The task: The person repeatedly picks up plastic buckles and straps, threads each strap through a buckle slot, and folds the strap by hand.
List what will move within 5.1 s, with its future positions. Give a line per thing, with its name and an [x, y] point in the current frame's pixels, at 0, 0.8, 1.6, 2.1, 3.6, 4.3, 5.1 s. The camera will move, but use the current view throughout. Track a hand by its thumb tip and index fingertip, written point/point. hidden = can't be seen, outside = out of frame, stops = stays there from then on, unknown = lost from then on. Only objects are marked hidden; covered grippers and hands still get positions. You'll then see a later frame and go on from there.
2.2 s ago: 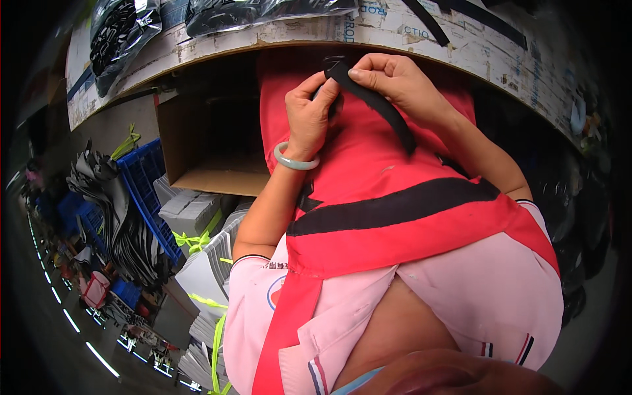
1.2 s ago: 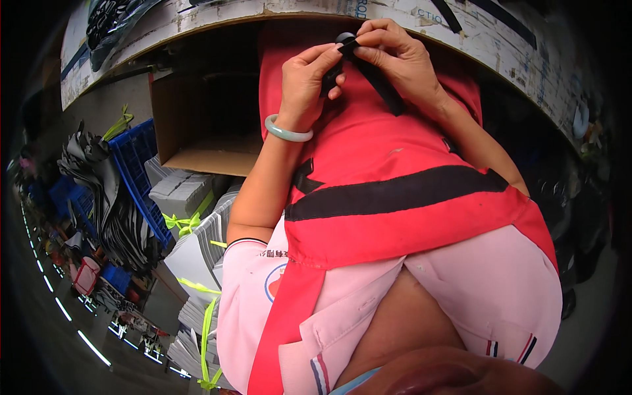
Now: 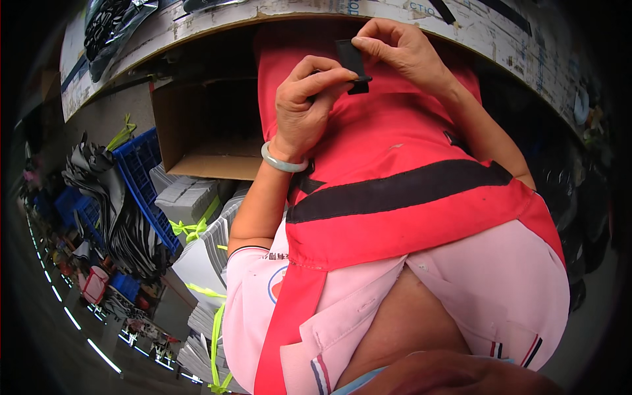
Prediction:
black webbing strap: [352, 63] [294, 76] [318, 85] [261, 102] hidden hidden hidden
black plastic buckle: [359, 79] [287, 82] [293, 73] [237, 104] hidden hidden hidden
black webbing strap: [442, 10] [442, 10] [442, 10] [442, 10] outside [387, 67] [351, 39]
left hand: [344, 87]/[352, 76] [271, 87]/[277, 74] [281, 78]/[286, 75] [227, 109]/[228, 104] [340, 52]/[343, 54] [341, 48]/[339, 43] [332, 38]/[333, 34]
right hand: [359, 44]/[356, 47] [317, 102]/[313, 85] [326, 84]/[333, 90] [323, 98]/[316, 90] outside [359, 35]/[356, 44] [366, 37]/[362, 34]

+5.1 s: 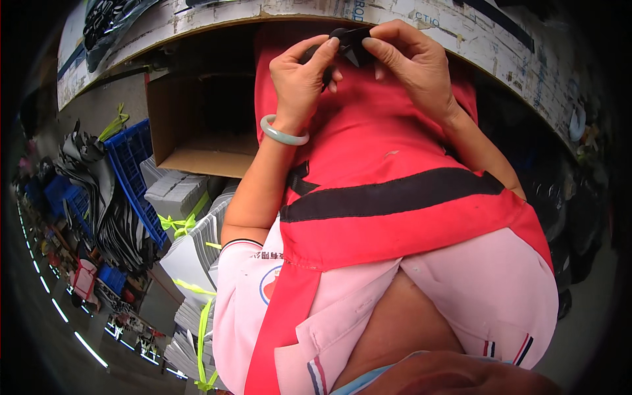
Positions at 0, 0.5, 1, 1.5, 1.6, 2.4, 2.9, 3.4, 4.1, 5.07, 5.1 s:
black webbing strap: [355, 47] [350, 60] [356, 76] [350, 78] [344, 76] hidden hidden hidden hidden hidden hidden
black plastic buckle: [339, 39] [348, 53] [356, 72] [355, 85] [345, 97] hidden hidden hidden hidden hidden hidden
black webbing strap: hidden hidden hidden hidden hidden hidden outside outside [385, 66] [355, 68] [355, 68]
black plastic buckle: hidden hidden hidden hidden hidden hidden [322, 53] [330, 38] [340, 37] [345, 48] [348, 49]
left hand: [335, 44]/[336, 38] [339, 62]/[341, 51] [350, 80]/[352, 71] [343, 88]/[346, 81] [332, 98]/[337, 89] [348, 69]/[333, 36] [327, 51]/[330, 53] [336, 46]/[339, 50] [337, 49]/[333, 39] [340, 53]/[340, 45] [341, 54]/[341, 45]
right hand: [370, 46]/[366, 42] [363, 47]/[351, 52] [363, 45]/[357, 48] [357, 57]/[358, 54] [347, 55]/[351, 50] [333, 73]/[327, 70] outside outside [361, 39]/[359, 52] [357, 58]/[362, 60] [356, 56]/[360, 58]

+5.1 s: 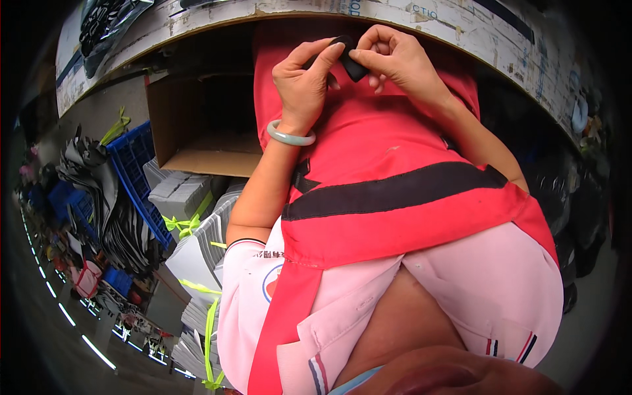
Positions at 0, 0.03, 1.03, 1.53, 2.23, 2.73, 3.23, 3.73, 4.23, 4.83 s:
black webbing strap: [353, 63] [353, 63] [334, 84] hidden hidden hidden hidden hidden hidden hidden
black plastic buckle: [343, 43] [346, 44] [328, 107] hidden hidden hidden hidden hidden hidden hidden
black webbing strap: hidden hidden hidden hidden outside [378, 65] [377, 73] [377, 83] [367, 87] [343, 59]
black plastic buckle: hidden hidden hidden hidden [316, 64] [323, 55] [319, 49] [334, 54] [330, 52] [336, 46]
left hand: [338, 49]/[338, 41] [338, 50]/[338, 41] [319, 109]/[322, 101] [244, 93]/[242, 74] [333, 64]/[335, 55] [310, 37]/[342, 41] [325, 55]/[338, 60] [333, 64]/[330, 56] [318, 58]/[333, 56] [329, 59]/[328, 48]
right hand: [355, 53]/[360, 55] [354, 51]/[358, 53] [340, 72]/[338, 61] outside outside [349, 40]/[342, 44] [350, 43]/[338, 41] [345, 47]/[346, 58] [343, 52]/[337, 50] [348, 48]/[344, 35]

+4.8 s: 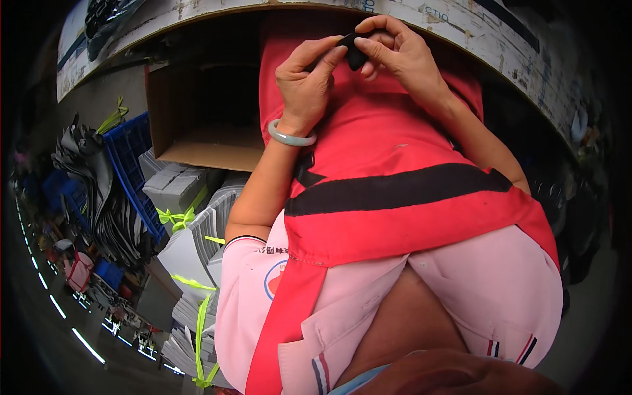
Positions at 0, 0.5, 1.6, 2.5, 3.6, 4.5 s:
black webbing strap: [354, 53] [355, 55] [339, 67] hidden hidden hidden
black plastic buckle: [349, 40] [360, 74] [335, 68] hidden hidden hidden
left hand: [340, 53]/[340, 42] [344, 81]/[352, 70] [332, 77]/[333, 48] [331, 47]/[332, 53] [333, 43]/[336, 50] [339, 50]/[333, 47]
right hand: [360, 42]/[357, 30] [368, 35]/[362, 38] [348, 63]/[347, 68] unknown

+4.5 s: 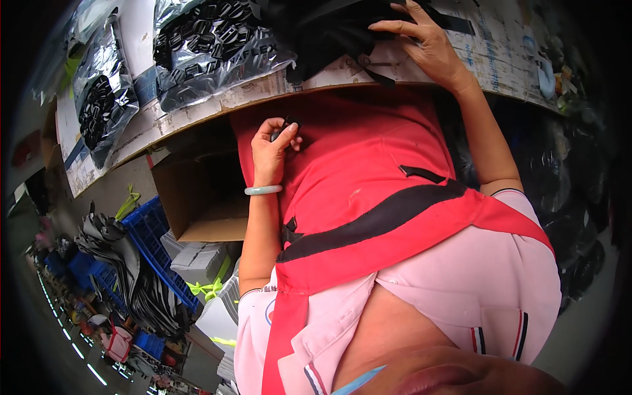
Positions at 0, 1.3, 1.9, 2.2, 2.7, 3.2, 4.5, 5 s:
pile of black straps: [336, 28] [369, 58] stops
black webbing strap: hidden [345, 121] [325, 129] [328, 129] [310, 120] [310, 123] hidden hidden
black plastic buckle: hidden [296, 131] [300, 114] [305, 111] [301, 112] [301, 113] hidden hidden
black webbing strap: hidden hidden hidden hidden hidden hidden [294, 75] [294, 151]
black plastic buckle: hidden hidden hidden hidden hidden hidden [220, 191] [285, 151]
left hand: [294, 126]/[289, 124] [291, 128]/[292, 125] [302, 122]/[302, 111] [307, 126]/[304, 116] [296, 119]/[301, 113] [298, 125]/[297, 117] [224, 186]/[217, 173] [272, 141]/[283, 128]
right hand: [400, 40]/[375, 24] [333, 108]/[327, 104] [313, 112]/[314, 119] [311, 104]/[309, 111] [317, 114]/[310, 105] [313, 116]/[313, 104] [309, 75]/[297, 69] [306, 147]/[288, 144]

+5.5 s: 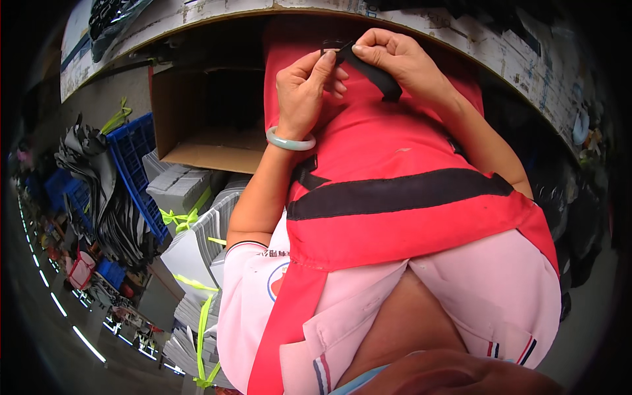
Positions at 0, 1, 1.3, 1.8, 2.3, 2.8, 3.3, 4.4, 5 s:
black webbing strap: [374, 73] [365, 79] [353, 56] [351, 69] [352, 73] hidden hidden hidden hidden
black plastic buckle: [332, 48] [339, 53] [336, 44] [353, 64] [359, 86] hidden hidden hidden hidden
handful of black plastic buckles: hidden hidden hidden hidden hidden hidden hidden outside [350, 82]
black plastic buckle: hidden hidden hidden hidden hidden hidden hidden outside [373, 66]
left hand: [331, 57]/[341, 54] [326, 56]/[340, 55] [332, 49]/[337, 42] [345, 74]/[349, 61] [345, 93]/[353, 81] [221, 109]/[214, 92] outside outside [367, 64]/[367, 51]
right hand: [358, 46]/[357, 51] [349, 55]/[345, 53] [364, 47]/[357, 40] [363, 49]/[355, 55] [362, 54]/[360, 53] [337, 82]/[335, 82] [348, 85]/[342, 82] [380, 8]/[374, 1] [378, 59]/[369, 65]

